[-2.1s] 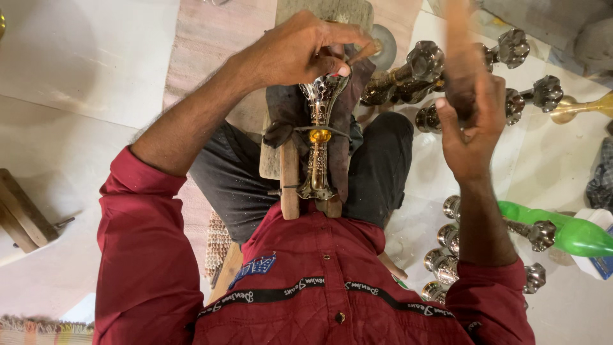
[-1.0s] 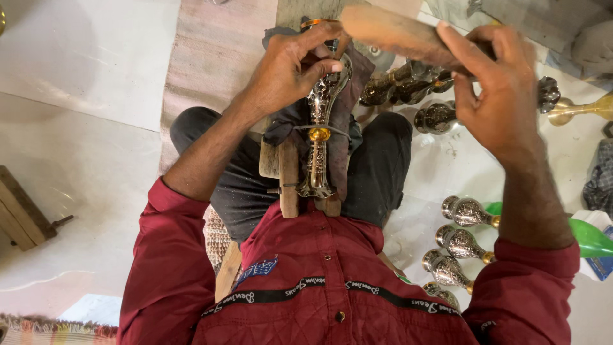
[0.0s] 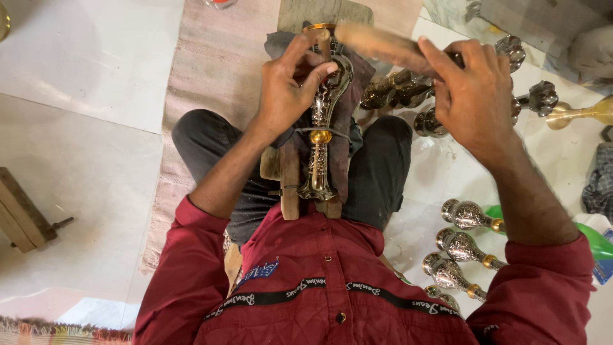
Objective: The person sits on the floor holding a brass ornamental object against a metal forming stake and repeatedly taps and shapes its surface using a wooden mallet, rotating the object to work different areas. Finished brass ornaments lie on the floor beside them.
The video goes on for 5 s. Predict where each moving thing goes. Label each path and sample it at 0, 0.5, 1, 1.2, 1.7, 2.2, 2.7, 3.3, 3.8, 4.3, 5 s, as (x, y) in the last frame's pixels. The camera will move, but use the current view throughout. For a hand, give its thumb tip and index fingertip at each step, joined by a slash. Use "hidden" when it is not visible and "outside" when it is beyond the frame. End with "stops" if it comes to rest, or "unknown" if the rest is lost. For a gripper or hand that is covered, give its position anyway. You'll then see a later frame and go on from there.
wooden mallet stick: (397, 50) (390, 18) (389, 11) (396, 27) (377, 83) (374, 94) (379, 84) (385, 80) (391, 77) (398, 82) (422, 75)
small engraving chisel: (325, 46) (319, 52) (321, 51) (323, 49) (331, 55) (346, 75) (333, 79) (341, 81) (342, 84) (351, 81) (349, 82)
left hand: (332, 67)/(326, 34) (327, 70)/(316, 39) (329, 69)/(318, 38) (329, 65)/(321, 36) (330, 76)/(333, 40) (337, 94)/(352, 63) (328, 98)/(335, 65) (332, 98)/(343, 67) (331, 97)/(345, 70) (338, 99)/(354, 67) (335, 99)/(348, 72)
right hand: (441, 82)/(426, 43) (469, 30)/outside (481, 45)/(438, 4) (470, 63)/(437, 27) (403, 121)/(405, 83) (388, 135)/(395, 99) (398, 127)/(405, 91) (425, 114)/(414, 78) (433, 106)/(433, 68) (432, 118)/(444, 80) (428, 112)/(434, 77)

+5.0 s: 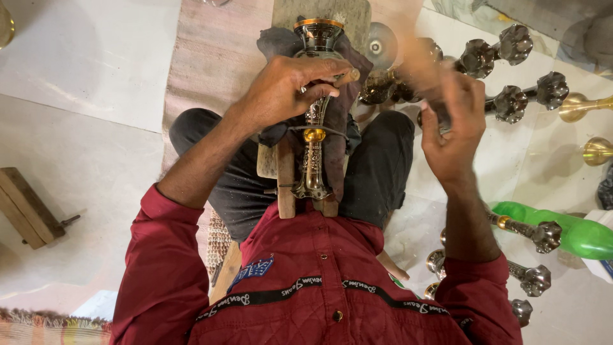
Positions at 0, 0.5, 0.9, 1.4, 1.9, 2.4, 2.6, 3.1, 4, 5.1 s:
wooden mallet stick: (421, 69) (406, 79) (387, 80) (417, 81) (453, 96) (387, 102) (396, 96) (416, 97) (372, 118) (418, 110)
small engraving chisel: (346, 78) (352, 78) (353, 76) (356, 81) (364, 84) (368, 76) (370, 77) (374, 78) (378, 75) (379, 79)
left hand: (333, 95)/(345, 67) (335, 93)/(354, 68) (338, 91)/(357, 62) (343, 94)/(366, 67) (342, 89)/(374, 69) (344, 76)/(378, 60) (343, 78)/(379, 61) (352, 88)/(378, 65) (357, 84)/(387, 60) (358, 86)/(385, 66)
right hand: (429, 107)/(433, 70) (430, 118)/(446, 81) (401, 127)/(405, 87) (421, 119)/(445, 84) (423, 128)/(458, 103) (383, 138)/(402, 102) (397, 133)/(415, 98) (409, 132)/(434, 108) (372, 148)/(389, 115) (396, 142)/(430, 116)

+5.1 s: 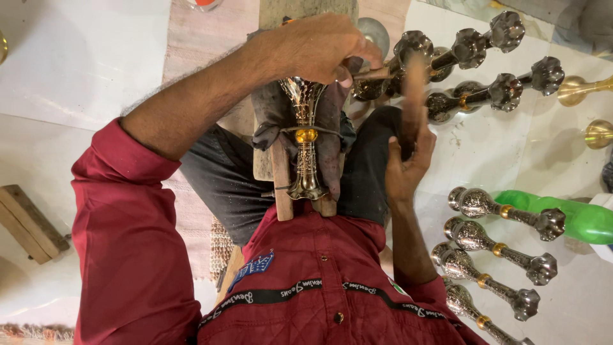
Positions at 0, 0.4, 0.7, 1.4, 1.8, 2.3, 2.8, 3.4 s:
wooden mallet stick: (413, 103) (410, 115) (393, 108) (366, 74) (387, 45) (394, 30) (401, 26) (461, 28)
small engraving chisel: (372, 75) (372, 79) (369, 81) (320, 57) (326, 50) (328, 49) (331, 45) (335, 42)
left hand: (350, 84)/(377, 62) (348, 87)/(377, 66) (348, 87)/(378, 68) (321, 71)/(318, 45) (326, 66)/(328, 33) (325, 67)/(328, 30) (325, 65)/(329, 27) (326, 64)/(330, 23)
right hand: (393, 137)/(425, 109) (388, 146)/(419, 120) (381, 146)/(410, 118) (397, 115)/(399, 76) (421, 86)/(413, 51) (447, 60)/(443, 9) (453, 59)/(452, 10) (434, 56)/(445, 8)

